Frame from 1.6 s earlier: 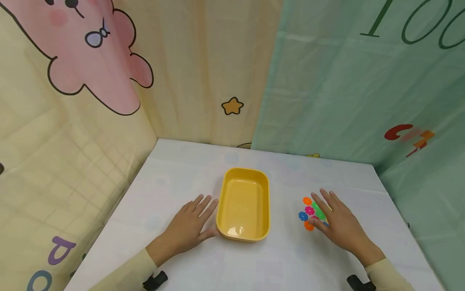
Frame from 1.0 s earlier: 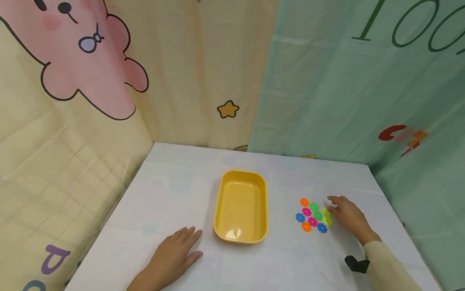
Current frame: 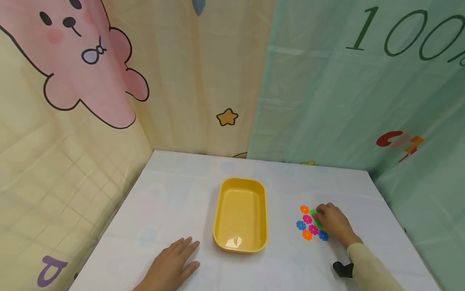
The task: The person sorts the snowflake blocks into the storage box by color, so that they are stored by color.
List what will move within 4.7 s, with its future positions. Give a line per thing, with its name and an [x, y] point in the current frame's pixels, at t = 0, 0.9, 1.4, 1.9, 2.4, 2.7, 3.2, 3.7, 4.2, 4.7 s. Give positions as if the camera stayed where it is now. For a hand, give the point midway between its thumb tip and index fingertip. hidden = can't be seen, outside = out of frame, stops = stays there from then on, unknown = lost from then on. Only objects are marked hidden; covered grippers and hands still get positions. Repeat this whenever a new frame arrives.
green snowflake block: [313, 213] [301, 201] [262, 186] [237, 187] [229, 192] stops
left hand: [196, 257] [196, 254] [200, 252] [204, 250] [210, 249] [211, 251] unknown
right hand: [315, 216] [303, 201] [266, 184] [240, 186] [231, 192] [231, 193] [231, 194] [244, 186] [309, 195] [327, 217]

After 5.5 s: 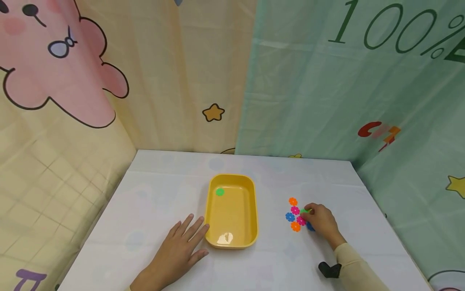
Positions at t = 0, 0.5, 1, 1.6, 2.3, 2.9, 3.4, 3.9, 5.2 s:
green snowflake block: [304, 213] [305, 215] [297, 208] [269, 191] [237, 185] [230, 188] [227, 190] stops
right hand: [304, 214] [306, 214] [301, 206] [271, 188] [240, 184] [230, 186] [230, 189] [233, 191] [257, 184]

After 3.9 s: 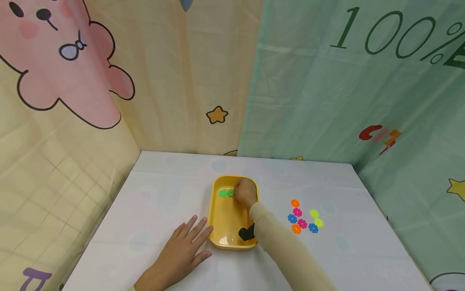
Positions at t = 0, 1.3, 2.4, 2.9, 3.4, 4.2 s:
right hand: [236, 192] [260, 185] [316, 200] [316, 210] [313, 213] [307, 206]

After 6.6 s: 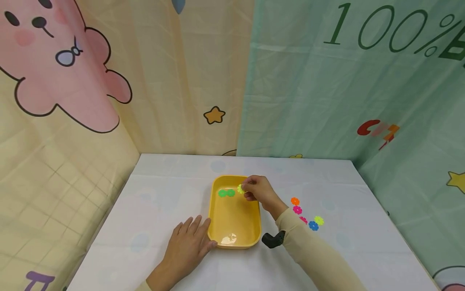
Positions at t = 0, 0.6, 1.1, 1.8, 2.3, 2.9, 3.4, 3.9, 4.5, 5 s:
yellow snowflake block: [240, 189] [233, 193] [225, 199] stops
right hand: [240, 187] [232, 190] [224, 198] [222, 201] [224, 198] [247, 184] [284, 185] [302, 187] [315, 199] [320, 215]

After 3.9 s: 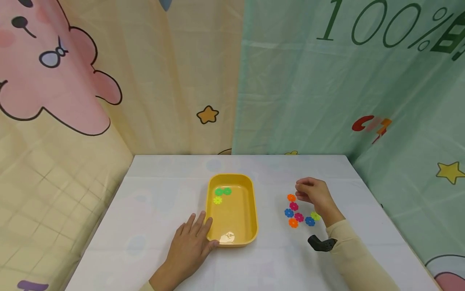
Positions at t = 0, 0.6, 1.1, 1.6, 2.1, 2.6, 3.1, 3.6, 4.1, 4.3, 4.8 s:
yellow snowflake block: [315, 216] [315, 216] [315, 216] [315, 218] [315, 219] [307, 204] [294, 191] [276, 182] [254, 179] [246, 182] [233, 187]
right hand: [297, 184] [310, 195] [316, 211] [314, 216] [314, 216] [310, 202] [298, 188] [278, 179] [256, 177] [248, 180] [234, 185]

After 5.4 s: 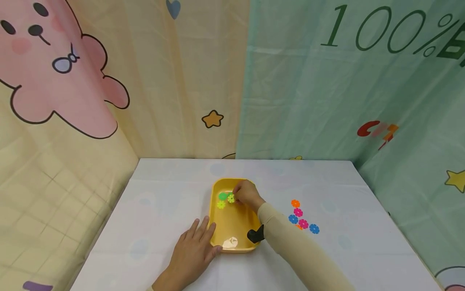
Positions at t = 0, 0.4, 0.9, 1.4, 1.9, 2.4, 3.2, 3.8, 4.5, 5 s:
blue snowflake block: [314, 229] [314, 229] [314, 229] [314, 229] [314, 229] [314, 229] [314, 229] [313, 227] [311, 233] [302, 212]
right hand: [233, 198] [232, 201] [232, 200] [230, 196] [251, 182] [292, 189] [312, 216] [312, 229] [312, 232] [304, 210]

